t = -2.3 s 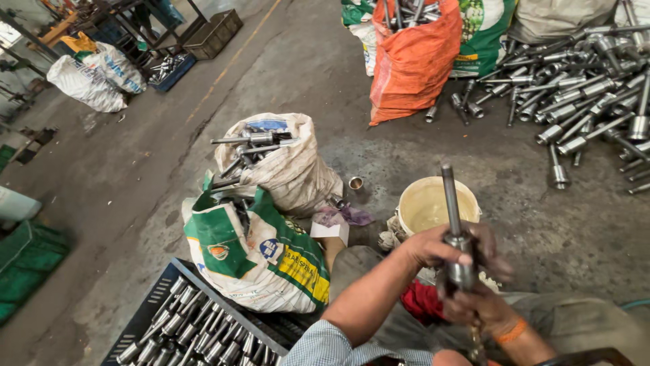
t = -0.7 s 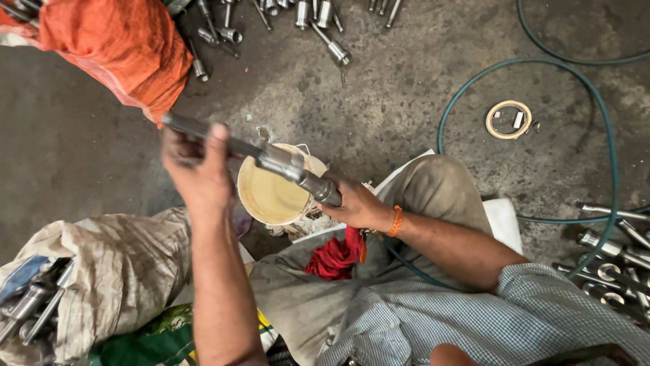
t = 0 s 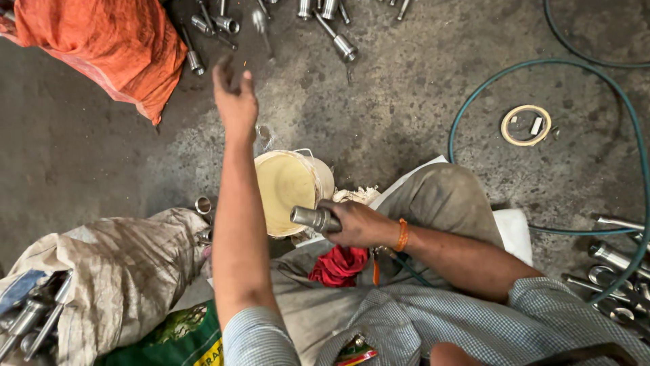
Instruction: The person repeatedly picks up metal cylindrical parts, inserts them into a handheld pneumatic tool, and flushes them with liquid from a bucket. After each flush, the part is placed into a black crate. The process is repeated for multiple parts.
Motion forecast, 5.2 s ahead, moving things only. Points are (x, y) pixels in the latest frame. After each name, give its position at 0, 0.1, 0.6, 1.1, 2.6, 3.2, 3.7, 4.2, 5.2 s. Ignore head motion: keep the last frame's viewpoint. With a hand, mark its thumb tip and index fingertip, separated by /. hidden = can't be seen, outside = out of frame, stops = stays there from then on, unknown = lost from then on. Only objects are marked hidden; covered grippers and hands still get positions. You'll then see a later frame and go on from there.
steel cylindrical part with narrow stem: hidden hidden hidden hidden (270, 306) (289, 285) (288, 320) (285, 326) (283, 318)
metal pneumatic tool with valve and hose: (318, 219) (320, 217) (370, 164) hidden (320, 283) (330, 272) (332, 300) (324, 307) (323, 301)
left hand: (255, 65)/(235, 48) (257, 107)/(254, 97) outside outside (253, 316)/(254, 312) (265, 309)/(249, 289) (220, 348)/(218, 349) (226, 329)/(223, 350) (210, 340)/(217, 355)
right hand: (329, 237)/(317, 209) (328, 234)/(320, 208) (355, 196)/(367, 168) (363, 173)/(369, 161) (328, 297)/(306, 268) (336, 297)/(310, 266) (342, 320)/(325, 300) (335, 309)/(323, 295) (334, 315)/(323, 297)

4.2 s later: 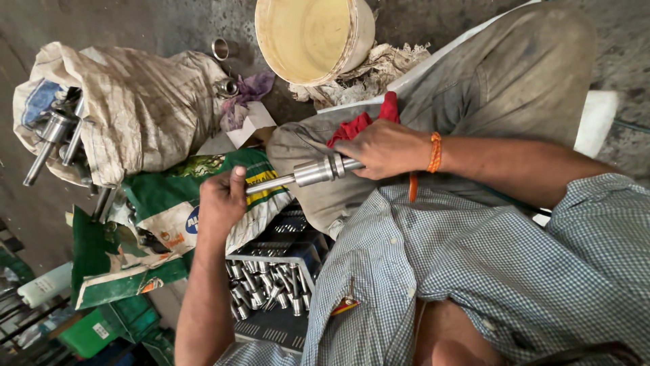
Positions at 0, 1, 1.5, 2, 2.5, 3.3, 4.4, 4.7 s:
steel cylindrical part with narrow stem: (303, 175) (301, 167) (302, 160) (315, 66) outside (378, 66) (340, 57) (337, 57)
metal pneumatic tool with valve and hose: (345, 164) (346, 158) (347, 155) (360, 88) (414, 49) (404, 112) (367, 85) (364, 85)
left hand: (242, 166)/(240, 186) (227, 174)/(235, 189) (232, 170)/(233, 177) (313, 155)/(288, 123) (420, 113)/(414, 109) (376, 98)/(406, 108) (334, 73)/(375, 63) (333, 72)/(374, 64)
right hand: (357, 168)/(347, 152) (355, 173)/(346, 154) (354, 171)/(344, 150) (351, 117)/(347, 98) (389, 60)/(399, 62) (424, 114)/(423, 108) (404, 126)/(385, 88) (398, 132)/(381, 85)

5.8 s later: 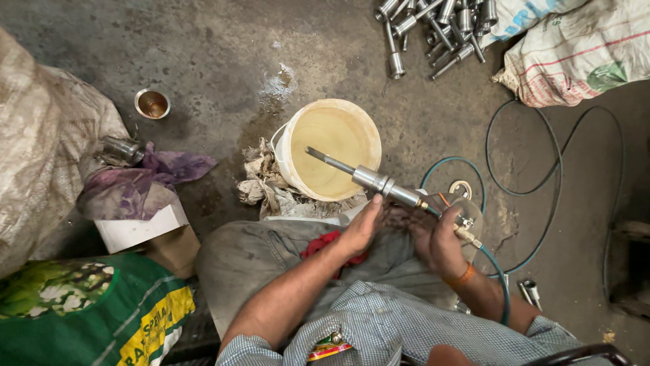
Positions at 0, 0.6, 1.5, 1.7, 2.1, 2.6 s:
steel cylindrical part with narrow stem: (361, 175) (356, 164) (341, 162) (341, 162) (360, 163) (358, 194)
metal pneumatic tool with valve and hose: (400, 193) (396, 179) (377, 169) (375, 169) (397, 182) (381, 230)
left hand: (377, 195)/(404, 196) (376, 196)/(393, 184) (365, 190)/(390, 175) (365, 190)/(390, 175) (361, 185)/(393, 178) (353, 195)/(377, 201)
right hand: (457, 205)/(402, 199) (460, 184)/(393, 189) (431, 163)/(390, 172) (427, 163)/(388, 173) (451, 198)/(413, 189) (405, 269)/(423, 251)

